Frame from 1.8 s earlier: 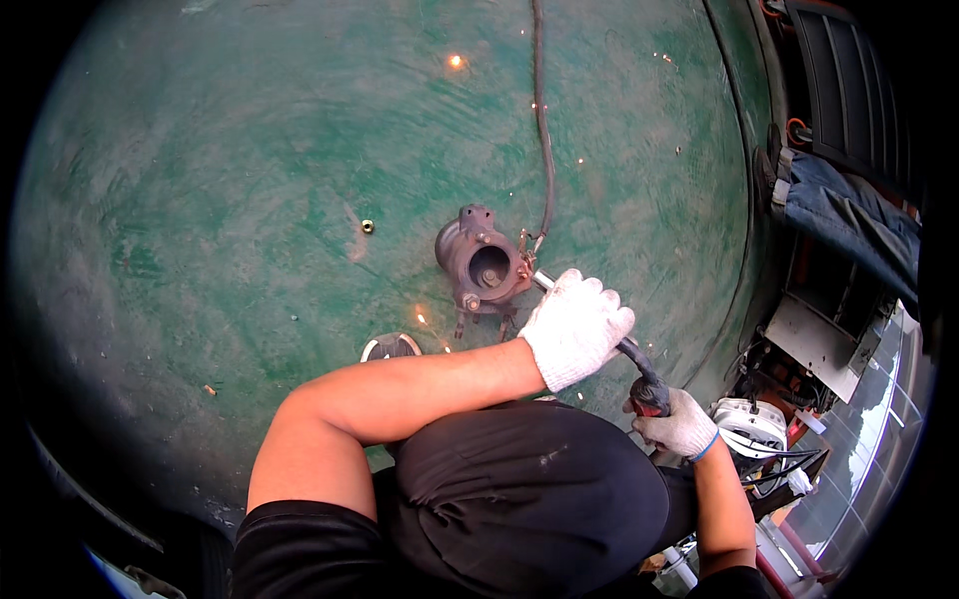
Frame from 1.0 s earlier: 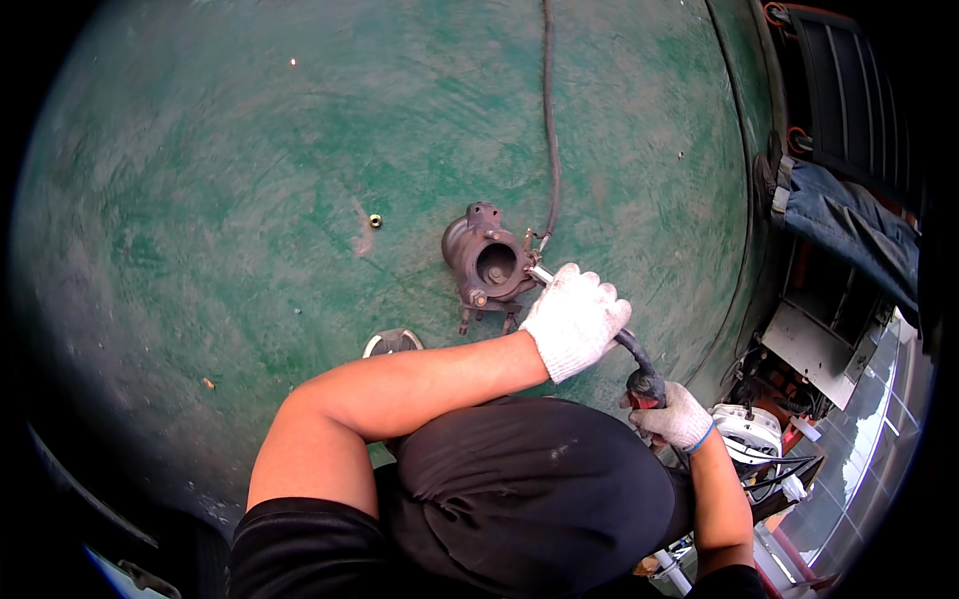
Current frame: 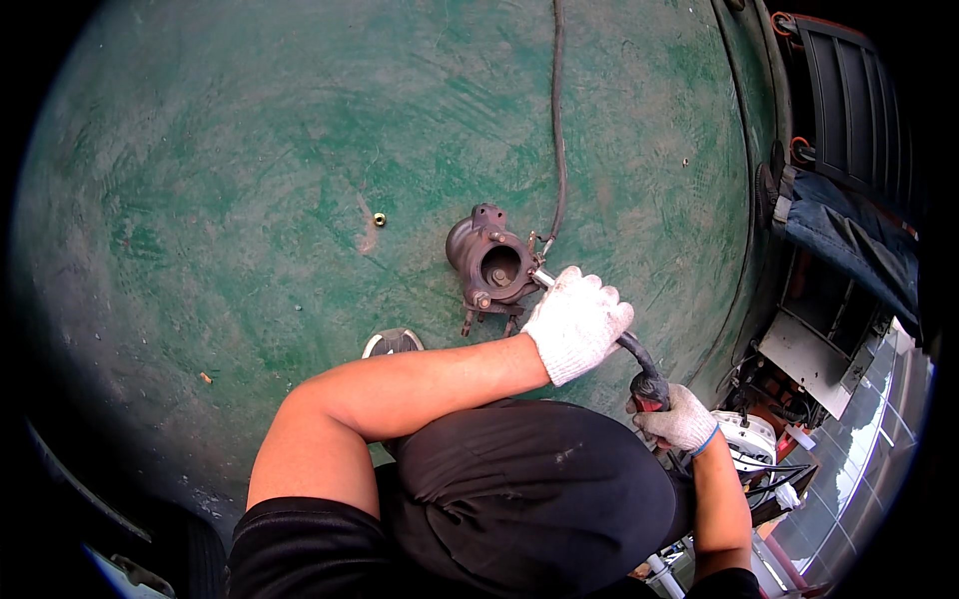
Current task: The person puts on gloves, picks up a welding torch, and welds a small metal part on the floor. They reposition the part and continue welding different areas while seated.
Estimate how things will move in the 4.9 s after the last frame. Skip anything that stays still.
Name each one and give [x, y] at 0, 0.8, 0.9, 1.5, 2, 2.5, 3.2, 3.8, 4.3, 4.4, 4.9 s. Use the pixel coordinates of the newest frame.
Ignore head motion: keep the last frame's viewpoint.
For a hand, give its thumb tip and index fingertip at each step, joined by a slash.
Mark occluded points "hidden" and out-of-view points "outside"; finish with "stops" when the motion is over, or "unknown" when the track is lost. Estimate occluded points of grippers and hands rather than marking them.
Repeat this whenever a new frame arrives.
MIG welding torch with red and black handle: [641, 355] [644, 359] [645, 357] [626, 362] [611, 362] [591, 355] [614, 364] [629, 359] [611, 369] [611, 370] [605, 363]
left hand: [608, 346]/[607, 325] [613, 347]/[610, 329] [615, 345]/[612, 326] [597, 346]/[593, 328] [583, 340]/[576, 326] [566, 332]/[560, 319] [593, 339]/[590, 324] [610, 349]/[607, 331] [589, 353]/[587, 336] [589, 354]/[586, 336] [595, 339]/[579, 327]
right hand: [636, 424]/[633, 413] [638, 426]/[631, 414] [638, 425]/[631, 412] [627, 422]/[624, 414] [614, 420]/[612, 413] [604, 417]/[605, 415] [616, 423]/[615, 414] [620, 429]/[615, 416] [610, 430]/[605, 420] stops

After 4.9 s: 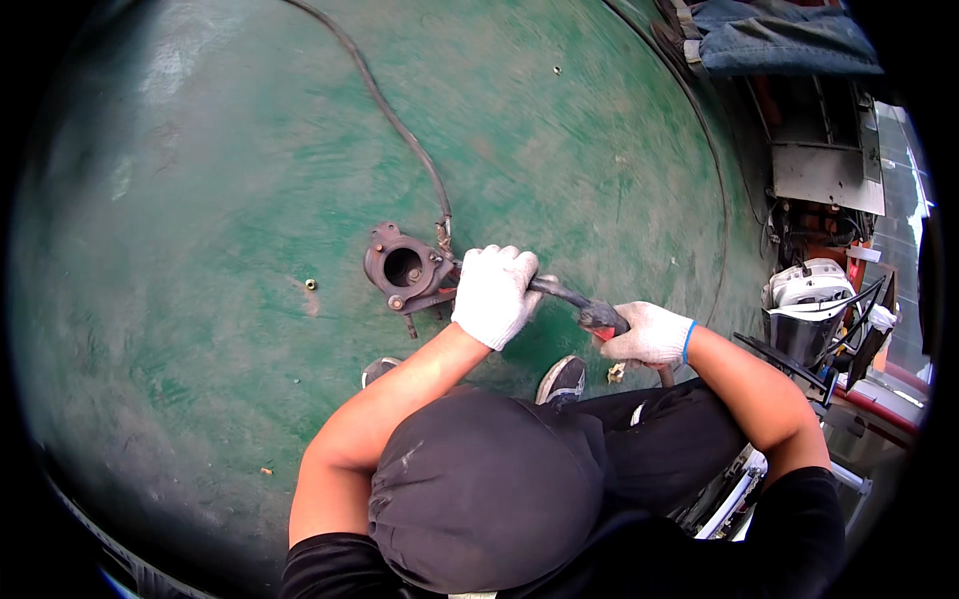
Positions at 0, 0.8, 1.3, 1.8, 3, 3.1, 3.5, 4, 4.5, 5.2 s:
MIG welding torch with red and black handle: [571, 297] [570, 295] [591, 285] [591, 281] [590, 269] stops
left hand: [549, 280]/[525, 277] [550, 280]/[526, 275] [564, 281]/[549, 269] [559, 284]/[544, 271] [556, 272]/[540, 260] stops
right hand: [608, 354]/[610, 347] [608, 353]/[613, 346] [626, 349]/[616, 339] [622, 353]/[615, 341] [628, 341]/[622, 331] [628, 341]/[623, 331] [628, 340]/[626, 332] [627, 346]/[613, 331] [629, 345]/[621, 333] [628, 346]/[622, 336]

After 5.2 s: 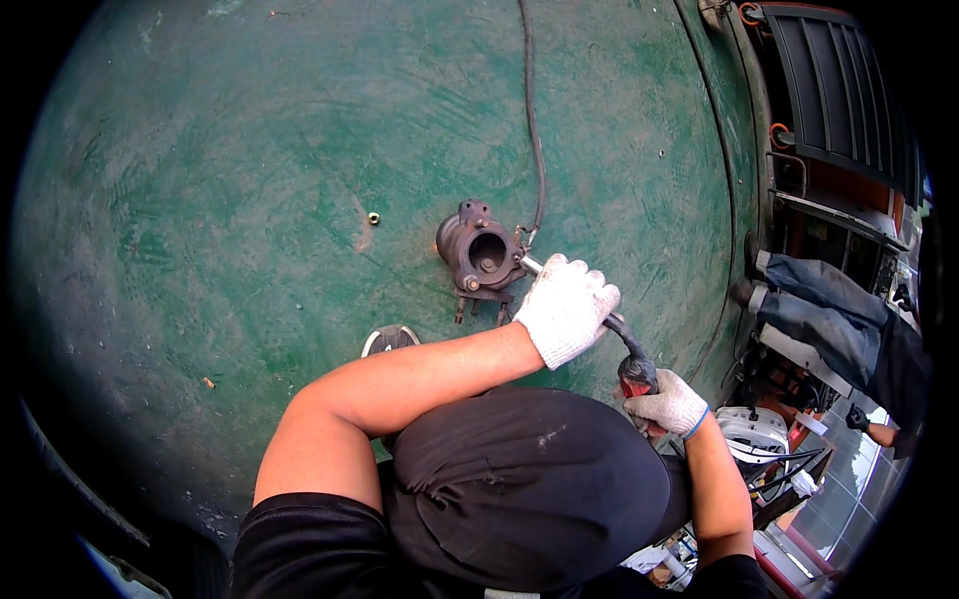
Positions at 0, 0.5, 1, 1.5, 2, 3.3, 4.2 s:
MIG welding torch with red and black handle: [626, 335] [627, 336] [627, 338] [627, 340] [627, 344] [673, 323] [647, 323]
left hand: [607, 322]/[595, 308] [612, 320]/[595, 306] [606, 325]/[594, 309] [605, 326]/[596, 312] [606, 332]/[596, 318] [402, 248]/[392, 222] [493, 301]/[501, 292]
right hand: [625, 408]/[620, 397] [625, 406]/[624, 399] [626, 410]/[618, 397] [625, 411]/[618, 400] [623, 414]/[619, 402] [657, 403]/[649, 388] [639, 404]/[629, 387]

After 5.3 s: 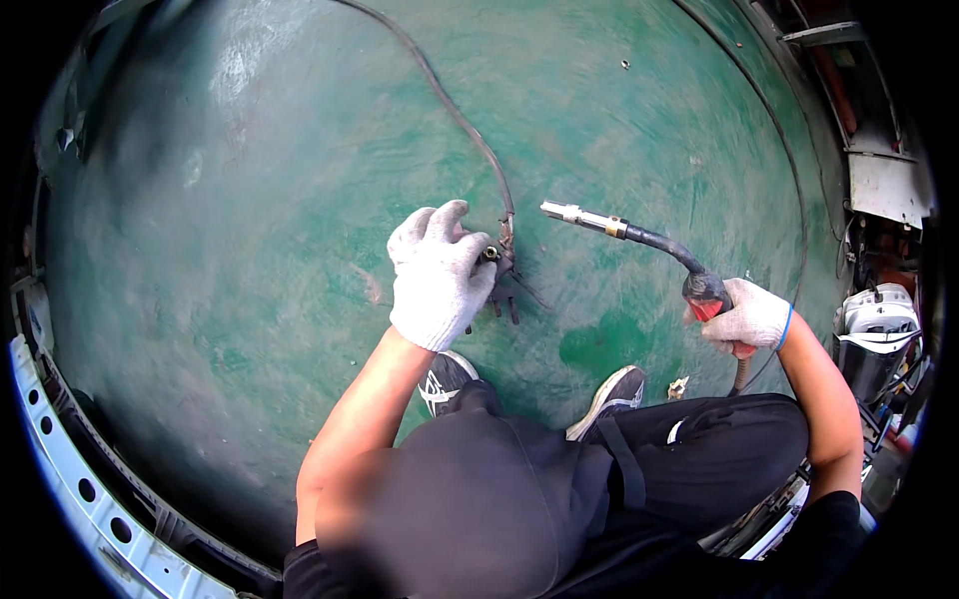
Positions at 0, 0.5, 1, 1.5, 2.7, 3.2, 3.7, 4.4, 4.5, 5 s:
MIG welding torch with red and black handle: [673, 249] [675, 253] [669, 267] [660, 265] [661, 273] [662, 274] [650, 272] stops
small brass-coloured hex nut: [490, 253] [494, 254] [490, 227] stops
left hand: [481, 269]/[484, 243] [486, 266]/[487, 246] [609, 279]/[620, 222] [631, 246]/[603, 243] [624, 241]/[599, 246] [621, 238]/[593, 245] [616, 234]/[589, 243] [618, 235]/[589, 245] stops
right hand: [709, 338]/[696, 324] [708, 338]/[697, 325] [716, 345]/[700, 330] [703, 346]/[702, 331] [697, 358]/[712, 339] [712, 366]/[725, 342] [694, 362]/[709, 332] [701, 365]/[714, 340] [694, 362]/[709, 341] [691, 363]/[709, 340]

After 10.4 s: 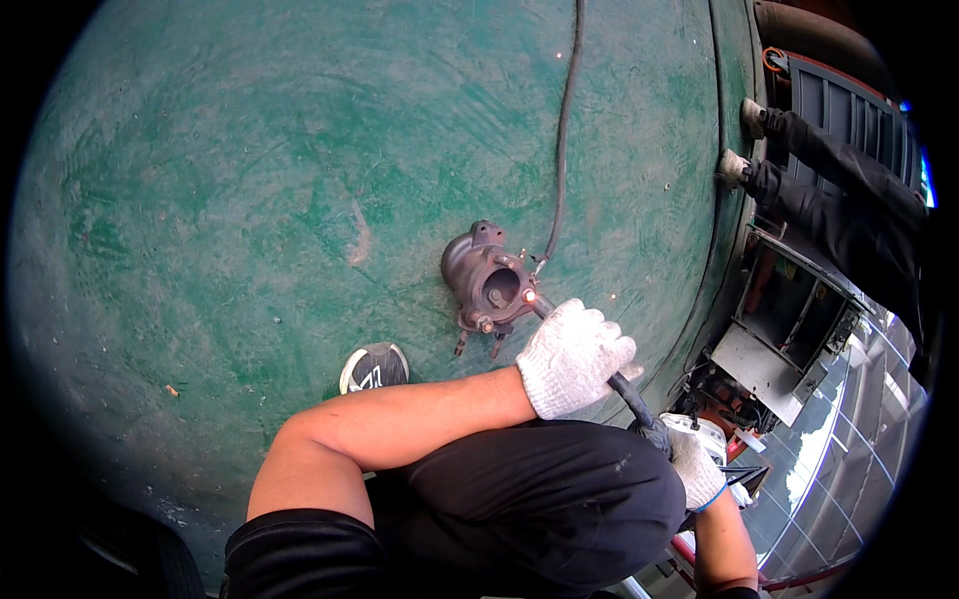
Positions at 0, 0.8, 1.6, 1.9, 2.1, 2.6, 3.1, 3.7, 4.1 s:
MIG welding torch with red and black handle: [629, 394] [628, 394] [630, 395] [628, 393] [628, 392] [624, 393] [721, 339] [638, 292] [643, 298]
left hand: [632, 373]/[606, 364] [627, 372]/[606, 359] [633, 375]/[607, 366] [632, 371]/[605, 363] [633, 370]/[604, 362] [626, 370]/[602, 359] [547, 275]/[575, 254] [455, 200]/[429, 172] [686, 296]/[688, 253]
right hand: [628, 464]/[640, 453] [629, 463]/[637, 442] [628, 463]/[638, 455] [627, 463]/[640, 455] [626, 463]/[637, 452] [624, 463]/[636, 452] [683, 380]/[680, 380] [596, 290]/[590, 284] [615, 276]/[606, 265]

